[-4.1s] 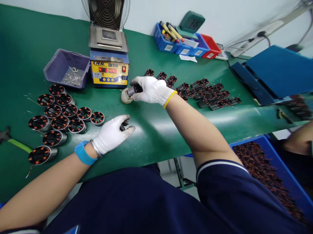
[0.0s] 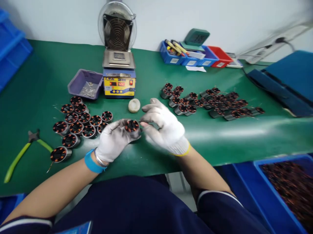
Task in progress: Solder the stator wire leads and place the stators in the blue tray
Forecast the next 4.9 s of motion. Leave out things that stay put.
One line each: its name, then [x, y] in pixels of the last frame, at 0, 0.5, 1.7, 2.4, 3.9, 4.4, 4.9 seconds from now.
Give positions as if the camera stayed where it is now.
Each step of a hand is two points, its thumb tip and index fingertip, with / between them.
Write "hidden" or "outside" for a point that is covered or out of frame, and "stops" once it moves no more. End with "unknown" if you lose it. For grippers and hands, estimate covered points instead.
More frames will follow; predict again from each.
copper-wound stator with steel rim: [133, 129] [133, 145] [147, 122] [141, 105] [116, 23] [119, 26] [125, 57]
left hand: [122, 118]/[126, 126] [122, 119]/[126, 124] [128, 126]/[127, 123] [138, 134]/[138, 128] [135, 129]/[132, 116] [135, 128]/[133, 117] [137, 131]/[135, 119]
right hand: [142, 126]/[139, 126] [143, 136]/[140, 138] [149, 128]/[143, 111] [143, 111]/[139, 101] [114, 38]/[115, 37] [117, 35]/[126, 36] [125, 61]/[126, 55]

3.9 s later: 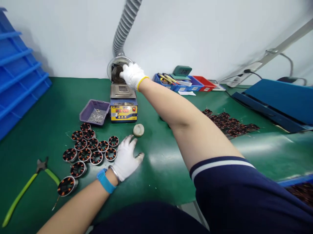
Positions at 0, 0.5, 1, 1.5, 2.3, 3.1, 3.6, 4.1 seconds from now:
copper-wound stator with steel rim: [122, 71] [125, 73] [131, 95] [115, 146] stops
copper-wound stator with steel rim: hidden hidden hidden hidden [133, 159] [144, 171] [149, 168] [141, 152]
left hand: [139, 153]/[136, 140] [140, 153]/[137, 141] [142, 155]/[139, 143] [153, 171]/[152, 162] [128, 143]/[136, 155] [128, 146]/[125, 159] [130, 143]/[136, 151] [148, 158]/[138, 146]
right hand: [120, 79]/[121, 77] [122, 77]/[129, 77] [130, 96]/[130, 91] [127, 156]/[127, 130] [137, 169]/[137, 144] [149, 159]/[148, 163] [148, 160]/[149, 165] [153, 159]/[156, 145]

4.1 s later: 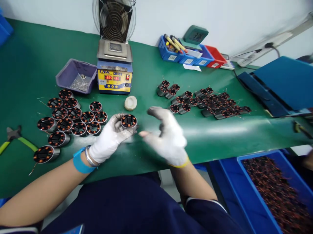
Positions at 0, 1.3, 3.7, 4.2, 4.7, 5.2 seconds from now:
copper-wound stator with steel rim: [129, 123] [141, 127] [114, 18] [114, 34] [128, 95] [99, 143]
left hand: [136, 129]/[126, 117] [122, 122]/[118, 127] [129, 126]/[129, 116] [130, 125]/[129, 116] [134, 133]/[132, 123] [64, 179]/[51, 169]
right hand: [141, 130]/[146, 115] [142, 133]/[138, 116] [118, 36]/[114, 29] [110, 28]/[117, 25] [123, 101]/[124, 87] [102, 150]/[95, 135]

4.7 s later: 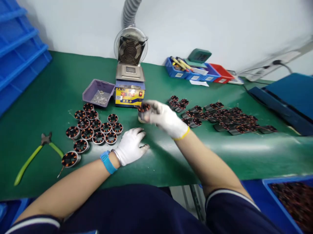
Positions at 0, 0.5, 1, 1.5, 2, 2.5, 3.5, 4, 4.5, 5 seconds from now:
copper-wound stator with steel rim: [112, 119] [112, 119] [112, 119] [112, 119] [112, 119] [112, 122] [117, 125] [121, 121] [125, 118] [72, 106]
copper-wound stator with steel rim: [145, 110] [115, 152] [111, 153] [110, 154] [110, 153] [108, 157] hidden hidden hidden hidden
copper-wound stator with steel rim: [71, 159] [71, 159] [79, 165] [95, 155] [95, 155] [95, 155] hidden hidden hidden hidden
bunch of copper-wound stators: [92, 134] [92, 134] [92, 134] [99, 145] [100, 144] [100, 146] [105, 149] [111, 145] [114, 141] [51, 157]
left hand: [148, 146]/[146, 135] [90, 184]/[80, 173] [87, 168]/[71, 155] [95, 162]/[76, 131] [97, 163]/[85, 132] [102, 163]/[86, 138] [108, 169]/[93, 150] [110, 165]/[96, 154] [112, 157]/[101, 148] [44, 195]/[19, 183]
right hand: [141, 116]/[140, 103] [118, 160]/[113, 145] [113, 159]/[113, 127] [110, 167]/[104, 128] [110, 165]/[105, 128] [111, 169]/[103, 132] [110, 163]/[108, 135] [115, 151]/[113, 133] [120, 153]/[119, 131] [68, 173]/[60, 138]

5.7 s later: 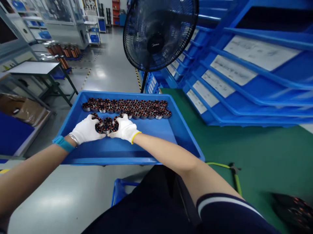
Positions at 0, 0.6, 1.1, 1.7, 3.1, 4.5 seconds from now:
bunch of copper-wound stators: [107, 124] [107, 116] [105, 116] [103, 117] hidden [106, 119]
small bunch of copper-wound stators: hidden hidden hidden hidden outside [188, 142]
left hand: [106, 133]/[99, 125] [102, 127]/[98, 111] [100, 122]/[84, 112] [86, 119]/[82, 118] unknown
right hand: [107, 136]/[115, 122] [116, 132]/[119, 118] [120, 125]/[123, 116] [117, 127]/[117, 122] outside [178, 154]/[180, 137]

